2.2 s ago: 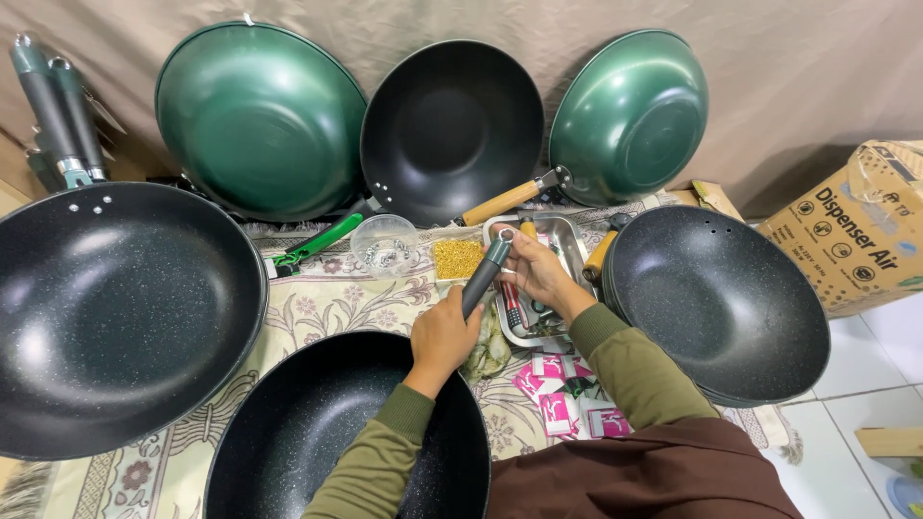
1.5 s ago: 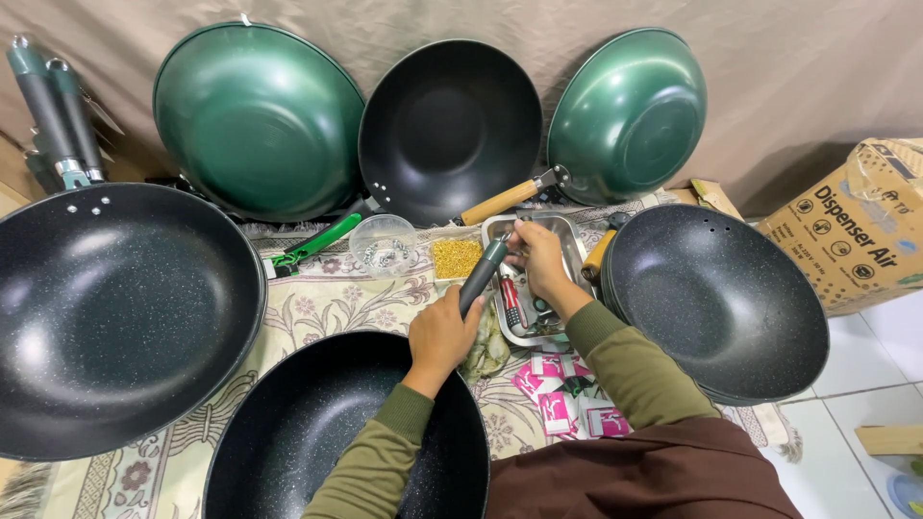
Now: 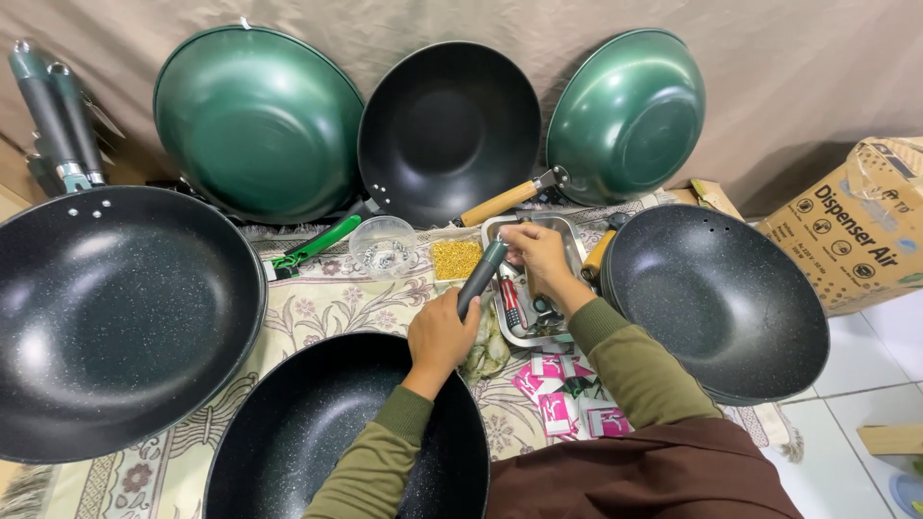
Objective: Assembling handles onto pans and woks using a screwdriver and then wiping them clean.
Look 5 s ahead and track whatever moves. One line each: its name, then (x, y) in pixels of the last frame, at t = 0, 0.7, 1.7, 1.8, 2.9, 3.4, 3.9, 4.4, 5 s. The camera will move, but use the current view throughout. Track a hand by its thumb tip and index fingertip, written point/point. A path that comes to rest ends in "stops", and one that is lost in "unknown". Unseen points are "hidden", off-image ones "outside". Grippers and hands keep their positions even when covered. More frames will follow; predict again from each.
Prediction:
right hand: (502, 228)/(504, 228) (510, 235)/(500, 223) (499, 234)/(502, 225) (503, 231)/(502, 223) (511, 226)/(503, 227) (502, 227)/(514, 243) (504, 220)/(502, 234) (512, 223)/(509, 242) (513, 225)/(507, 241)

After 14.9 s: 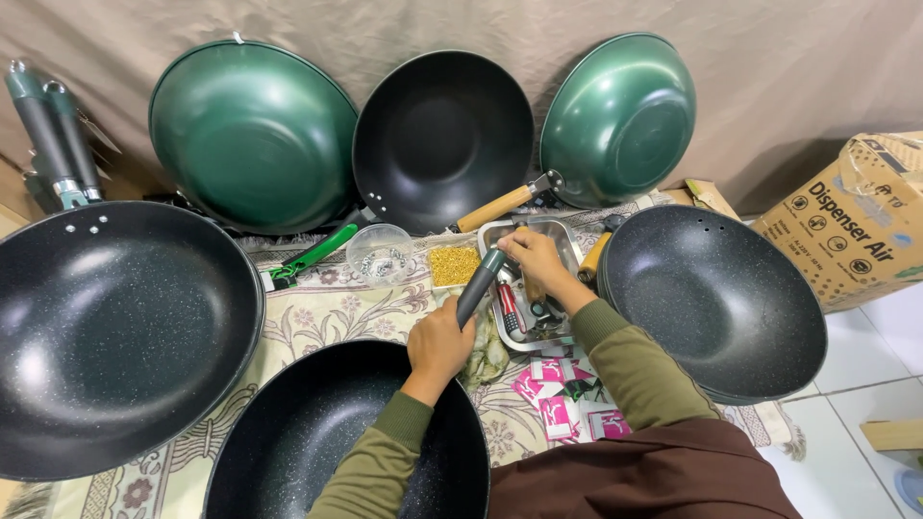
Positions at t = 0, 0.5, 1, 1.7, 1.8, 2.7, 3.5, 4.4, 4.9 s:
small gold safety pin: hidden hidden hidden hidden hidden hidden (451, 246) (478, 262) (532, 291)
left hand: (473, 316)/(456, 315) (473, 316)/(457, 314) (471, 310)/(459, 306) (449, 276)/(445, 272) (444, 277)/(440, 269) (438, 269)/(436, 272) (442, 249)/(443, 250) (434, 270)/(439, 271) (471, 302)/(475, 307)
right hand: (499, 238)/(500, 242) (500, 241)/(500, 246) (501, 235)/(506, 242) (461, 250)/(458, 255) (455, 258)/(454, 261) (457, 263)/(461, 266) (466, 250)/(464, 244) (485, 269)/(483, 258) (534, 294)/(532, 292)

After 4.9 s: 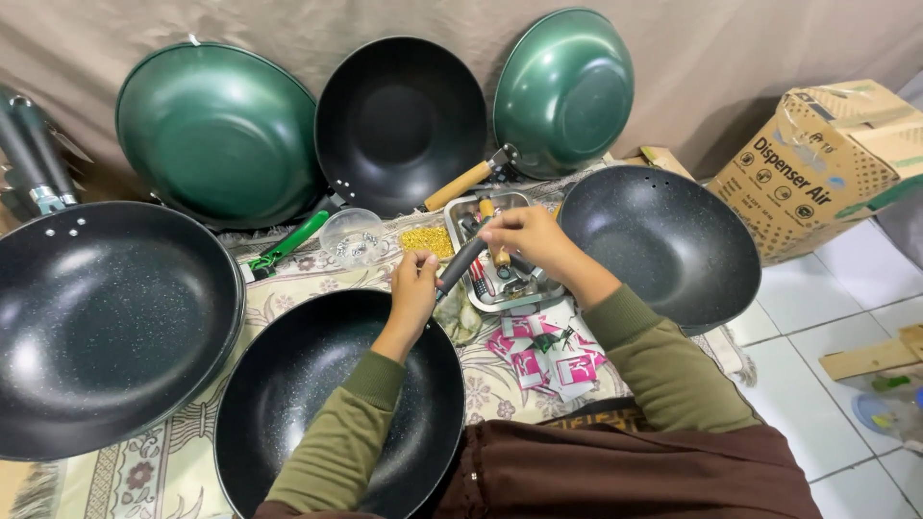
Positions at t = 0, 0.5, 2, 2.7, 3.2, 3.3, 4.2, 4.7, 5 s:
pink and white paper tag: hidden hidden (517, 299) (490, 284) (492, 288) (492, 289) (505, 280) stops
small gold safety pin: (482, 235) (510, 271) hidden hidden hidden hidden hidden hidden hidden
left hand: (432, 256)/(437, 262) (506, 292)/(503, 293) (505, 311)/(504, 304) (490, 277)/(490, 267) (490, 276)/(491, 271) (490, 276)/(491, 271) (492, 271)/(486, 265) stops
right hand: (484, 237)/(483, 237) (518, 257)/(524, 257) (529, 286)/(529, 285) (506, 271)/(503, 267) (507, 270)/(504, 270) (508, 270)/(505, 270) (503, 256)/(499, 252) (497, 259)/(494, 254) (497, 262)/(494, 258)

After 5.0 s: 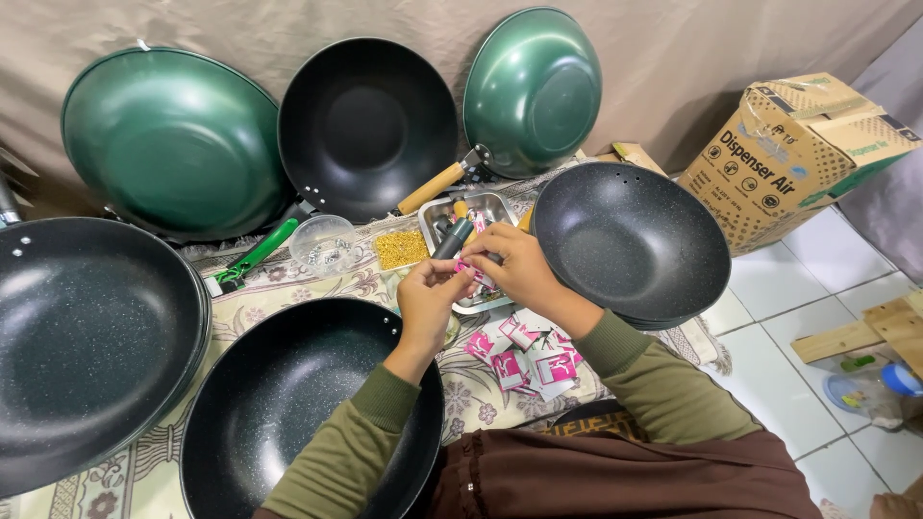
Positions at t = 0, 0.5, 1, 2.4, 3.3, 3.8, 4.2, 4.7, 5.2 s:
left hand: (470, 268)/(459, 263) (461, 267)/(454, 256) (451, 262)/(453, 252) (448, 259)/(451, 254) (456, 263)/(456, 261) (449, 261)/(455, 264) (447, 258)/(447, 253) (460, 261)/(460, 251) (459, 263)/(458, 262)

